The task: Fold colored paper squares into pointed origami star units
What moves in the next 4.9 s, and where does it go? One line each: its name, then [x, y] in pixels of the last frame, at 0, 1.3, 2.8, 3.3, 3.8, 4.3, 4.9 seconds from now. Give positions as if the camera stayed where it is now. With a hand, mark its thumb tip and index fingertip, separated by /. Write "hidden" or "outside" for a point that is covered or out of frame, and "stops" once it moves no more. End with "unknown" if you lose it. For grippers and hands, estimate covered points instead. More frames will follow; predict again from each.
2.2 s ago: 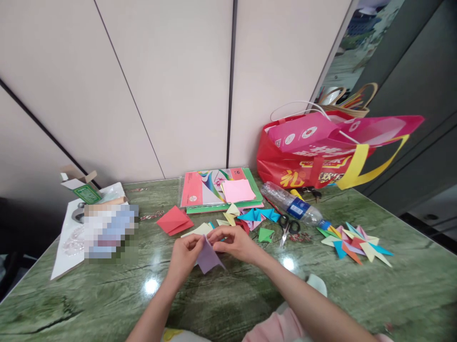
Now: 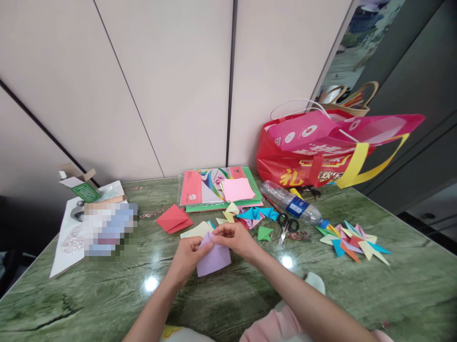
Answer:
light purple origami paper: [214, 256] [217, 260] [208, 256] [203, 248] [210, 238] [208, 228] [212, 220]
left hand: [217, 243]/[212, 254] [219, 247]/[213, 259] [199, 230]/[197, 243] [194, 227]/[195, 237] [206, 235]/[206, 227] [205, 239]/[209, 236] [207, 238]/[205, 231]
right hand: [211, 239]/[212, 237] [213, 236]/[213, 241] [217, 238]/[218, 242] [211, 235]/[211, 232] [218, 232]/[214, 232] [213, 239]/[215, 235] [215, 233]/[217, 232]

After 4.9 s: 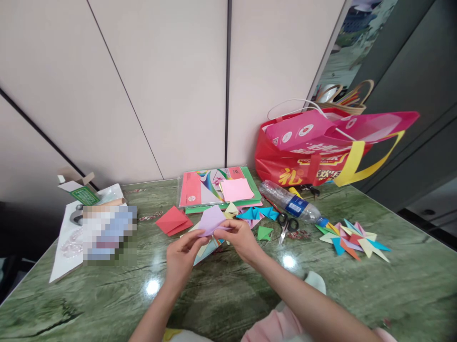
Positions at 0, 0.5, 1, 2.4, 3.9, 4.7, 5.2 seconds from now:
left hand: [206, 239]/[205, 232] [206, 236]/[204, 230] [203, 235]/[200, 224] [207, 238]/[206, 235] [209, 239]/[208, 239] [211, 240]/[209, 241] [216, 242]/[215, 239]

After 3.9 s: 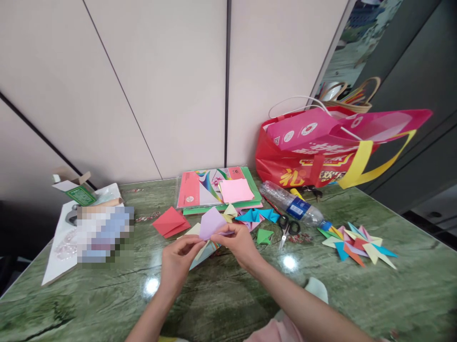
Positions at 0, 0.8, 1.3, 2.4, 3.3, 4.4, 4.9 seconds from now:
light purple origami paper: [212, 225] [213, 224] [210, 230] [207, 232] [204, 230] [207, 232] [217, 250]
left hand: [206, 243]/[204, 243] [207, 244]/[206, 245] [212, 247]/[212, 243] [212, 246]/[213, 248] [207, 243]/[207, 249] [210, 245]/[209, 250] [211, 250]/[206, 260]
right hand: [211, 238]/[214, 237] [212, 235]/[217, 232] [210, 242]/[216, 234] [210, 239]/[221, 233] [225, 224]/[231, 207] [228, 219]/[234, 204] [216, 243]/[211, 233]

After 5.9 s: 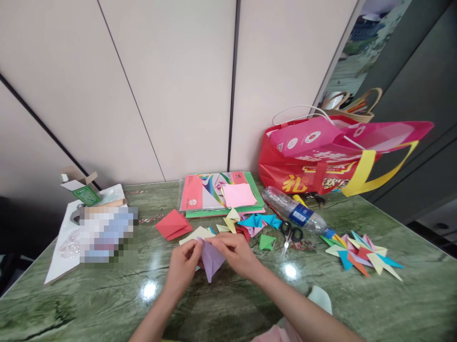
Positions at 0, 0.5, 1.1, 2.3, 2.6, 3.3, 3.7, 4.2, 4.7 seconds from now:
light purple origami paper: [211, 259] [209, 264] [213, 261] [213, 261] [214, 262] [215, 262] [215, 264] [215, 261] [214, 268]
left hand: [207, 242]/[207, 255] [210, 244]/[209, 256] [217, 248]/[216, 261] [220, 256]/[217, 265] [219, 260]/[214, 265] [219, 261]/[216, 266] [219, 260]/[216, 267] [219, 254]/[218, 261] [221, 259]/[219, 269]
right hand: [212, 244]/[203, 243] [209, 260]/[210, 251] [213, 255]/[215, 246] [212, 254]/[214, 246] [211, 248]/[212, 243] [212, 249]/[215, 242] [213, 248]/[215, 242] [214, 247]/[213, 244] [211, 252]/[210, 249]

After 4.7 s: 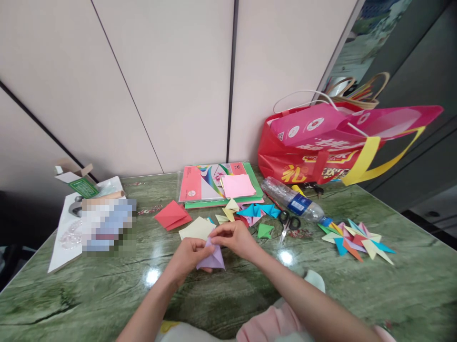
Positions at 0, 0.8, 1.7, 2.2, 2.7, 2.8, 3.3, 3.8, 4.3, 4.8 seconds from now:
left hand: [219, 247]/[218, 257] [219, 247]/[216, 258] [218, 246]/[217, 259] [217, 243]/[220, 257] [218, 244]/[220, 257] [218, 244]/[220, 256] [219, 243]/[218, 257] [218, 242]/[210, 259] [218, 243]/[201, 258] [220, 246]/[204, 260]
right hand: [210, 241]/[209, 238] [209, 241]/[214, 238] [212, 244]/[209, 236] [214, 252]/[208, 234] [213, 252]/[208, 234] [213, 252]/[208, 234] [213, 244]/[211, 235] [213, 241]/[214, 233] [210, 235]/[213, 237] [211, 233]/[215, 239]

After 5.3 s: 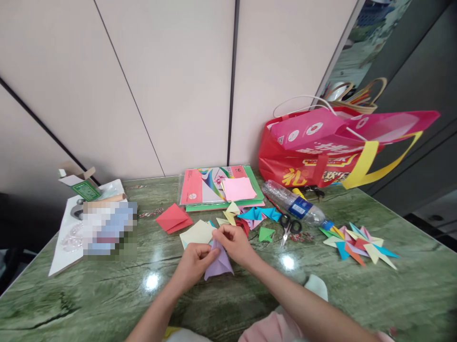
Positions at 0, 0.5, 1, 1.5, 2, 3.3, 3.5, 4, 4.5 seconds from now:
light purple origami paper: [219, 261] [219, 262] [217, 253] [219, 258] [210, 250] [209, 237] [207, 236] [214, 233] [205, 235]
left hand: [224, 250]/[205, 264] [225, 250]/[209, 266] [218, 243]/[206, 260] [212, 241]/[211, 249] [202, 234]/[201, 242] [200, 229]/[199, 229] [204, 233]/[200, 232] [207, 234]/[207, 235] [204, 233]/[207, 231]
right hand: [212, 232]/[217, 243] [213, 234]/[216, 242] [212, 235]/[213, 235] [212, 245]/[213, 240] [218, 241]/[215, 240] [211, 243]/[210, 236] [215, 238]/[210, 233] [216, 234]/[216, 229] [208, 248]/[207, 243]

